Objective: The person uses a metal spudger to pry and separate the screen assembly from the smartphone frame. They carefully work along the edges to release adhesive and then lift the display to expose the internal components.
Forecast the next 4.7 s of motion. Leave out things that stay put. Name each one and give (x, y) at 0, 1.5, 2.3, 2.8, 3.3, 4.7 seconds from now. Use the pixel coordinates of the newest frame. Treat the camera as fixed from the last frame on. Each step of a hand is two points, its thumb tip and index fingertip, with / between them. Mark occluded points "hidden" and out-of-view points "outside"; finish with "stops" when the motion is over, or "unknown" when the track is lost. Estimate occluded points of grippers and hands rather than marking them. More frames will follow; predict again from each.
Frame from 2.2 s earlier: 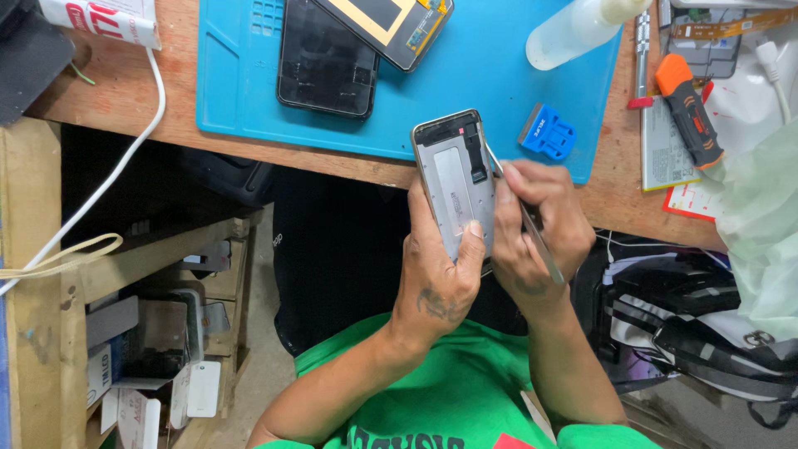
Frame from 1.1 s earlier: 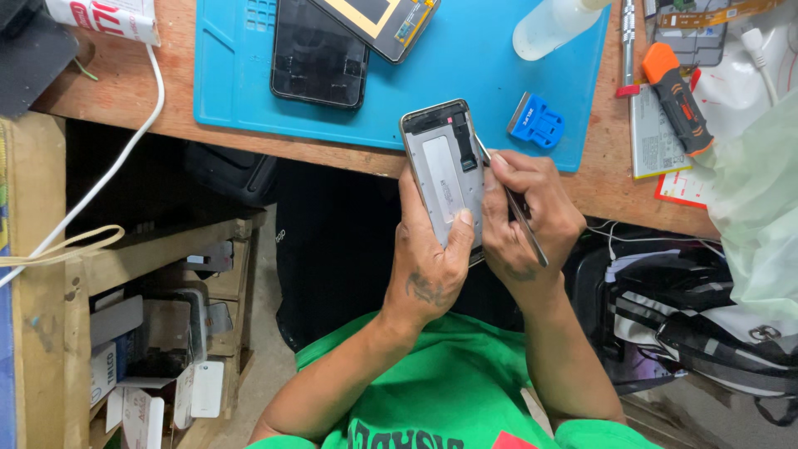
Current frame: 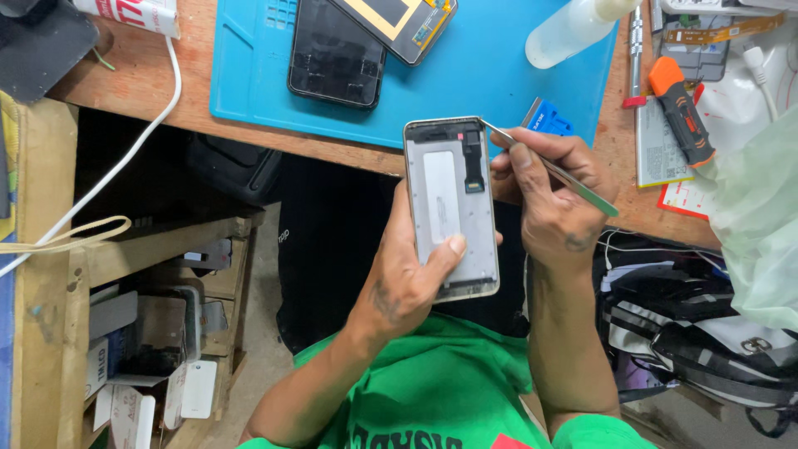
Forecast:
silver smartphone frame: (451, 207) (463, 229) (442, 217) (446, 219) (459, 213) (424, 195)
metal tweezers (prying tool): (551, 168) (537, 193) (542, 204) (526, 217) (533, 220) (537, 313)
left hand: (459, 239)/(448, 167) (461, 276)/(437, 193) (448, 259)/(413, 176) (448, 265)/(418, 185) (455, 269)/(430, 178) (430, 232)/(425, 171)
right hand: (517, 145)/(518, 133) (500, 158)/(510, 170) (517, 162)/(518, 176) (486, 182)/(481, 168) (493, 185)/(497, 183) (523, 310)/(505, 269)

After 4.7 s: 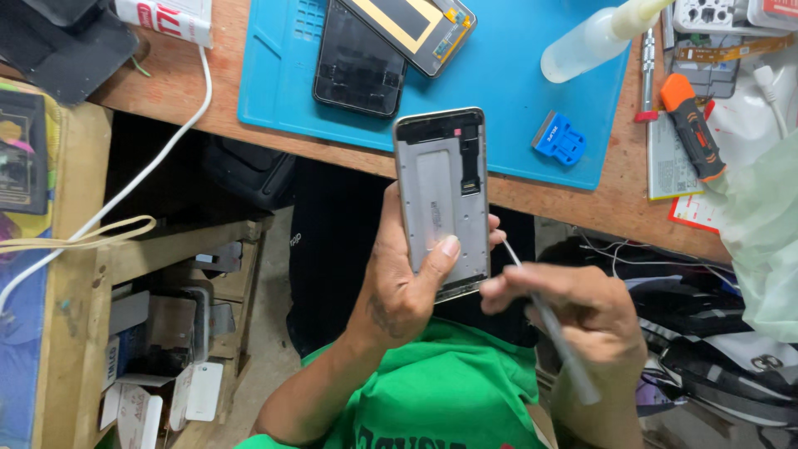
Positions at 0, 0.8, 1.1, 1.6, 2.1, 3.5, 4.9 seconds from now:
metal tweezers (prying tool): (551, 324) hidden hidden hidden (563, 234) (518, 228) (516, 223)
left hand: (449, 240)/(446, 180) (453, 253)/(431, 186) (453, 253)/(433, 181) (429, 227)/(455, 178) (429, 210)/(461, 168) (423, 206)/(468, 179) (425, 209)/(449, 163)
right hand: (537, 321)/(520, 279) (536, 260)/(523, 257) (567, 266)/(561, 257) (669, 189)/(655, 193) (564, 251)/(576, 206) (504, 197)/(500, 189) (502, 189)/(496, 180)

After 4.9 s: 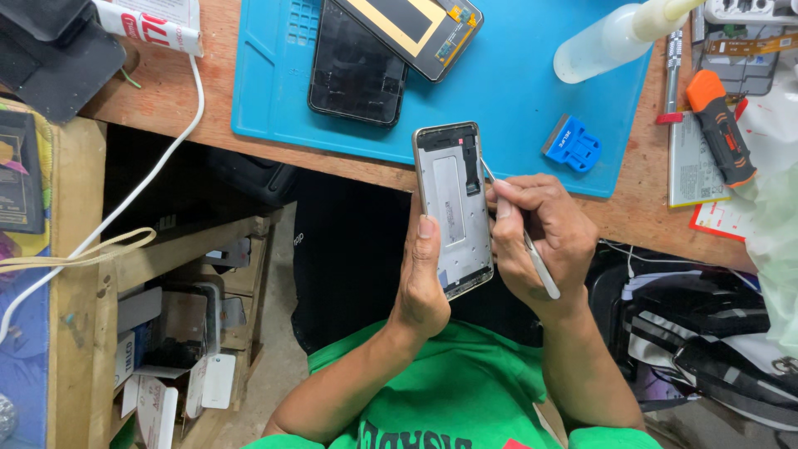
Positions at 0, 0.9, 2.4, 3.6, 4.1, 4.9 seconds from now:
silver smartphone frame: (454, 210) (451, 209) (455, 240) (442, 273) (431, 258) (398, 202)
metal tweezers (prying tool): (521, 232) (533, 212) (573, 226) (567, 237) (563, 252) (535, 265)
left hand: (425, 222)/(450, 170) (417, 223)/(460, 183) (405, 236)/(471, 210) (293, 337)/(409, 228) (487, 272)/(445, 199) (450, 213)/(413, 142)
right hand: (507, 196)/(500, 187) (521, 188)/(518, 173) (555, 198)/(541, 186) (525, 226)/(534, 214) (561, 237)/(539, 235) (511, 229)/(520, 232)

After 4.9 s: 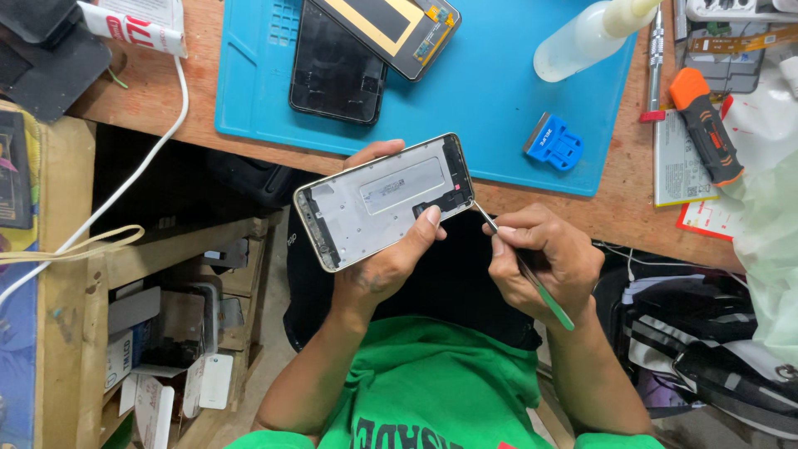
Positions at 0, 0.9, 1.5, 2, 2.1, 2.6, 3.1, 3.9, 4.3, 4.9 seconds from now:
metal tweezers (prying tool): (524, 266) (512, 261) (534, 258) (526, 266) (521, 264) (519, 265) (502, 263) (519, 265) (511, 259) (522, 257)
right hand: (501, 229)/(508, 233) (494, 222)/(503, 228) (510, 223)/(519, 226) (504, 229)/(513, 234) (498, 227)/(508, 233) (498, 226)/(508, 233) (482, 220)/(496, 235) (498, 232)/(509, 238) (488, 225)/(500, 229) (498, 224)/(507, 225)

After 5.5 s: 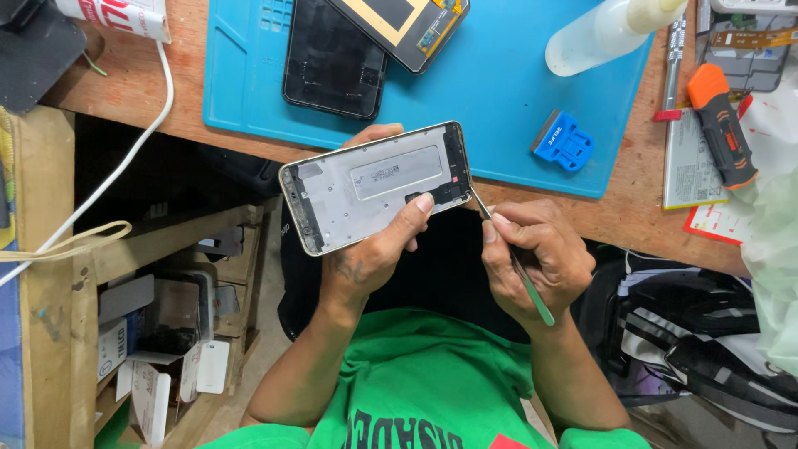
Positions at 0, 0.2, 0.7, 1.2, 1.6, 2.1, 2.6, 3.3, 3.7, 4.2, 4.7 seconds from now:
metal tweezers (prying tool): (511, 254) (508, 252) (504, 251) (494, 240) (517, 248) (507, 250) (514, 252) (515, 248) (508, 250) (508, 243) (547, 323)
right hand: (489, 217)/(500, 224) (487, 214)/(498, 223) (480, 210)/(492, 219) (472, 201)/(485, 210) (492, 214)/(504, 215) (481, 213)/(492, 217) (488, 216)/(500, 218) (484, 211)/(496, 210) (482, 215)/(493, 217) (486, 209)/(497, 208) (514, 299)/(532, 272)

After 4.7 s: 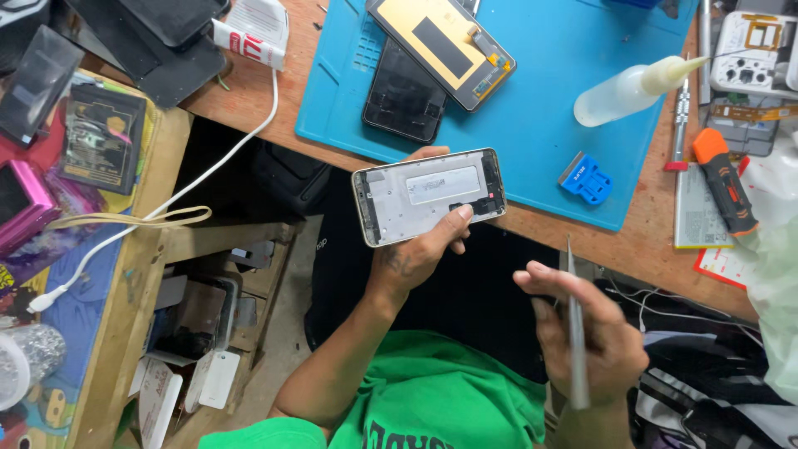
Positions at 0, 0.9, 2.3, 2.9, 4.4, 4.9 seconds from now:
metal tweezers (prying tool): (576, 324) (570, 260) (519, 245) hidden (514, 234) (542, 252)
right hand: (546, 303)/(565, 278) (581, 267)/(552, 257) (512, 226)/(508, 188) (501, 229)/(508, 181) (498, 215)/(504, 166) (518, 228)/(521, 186)

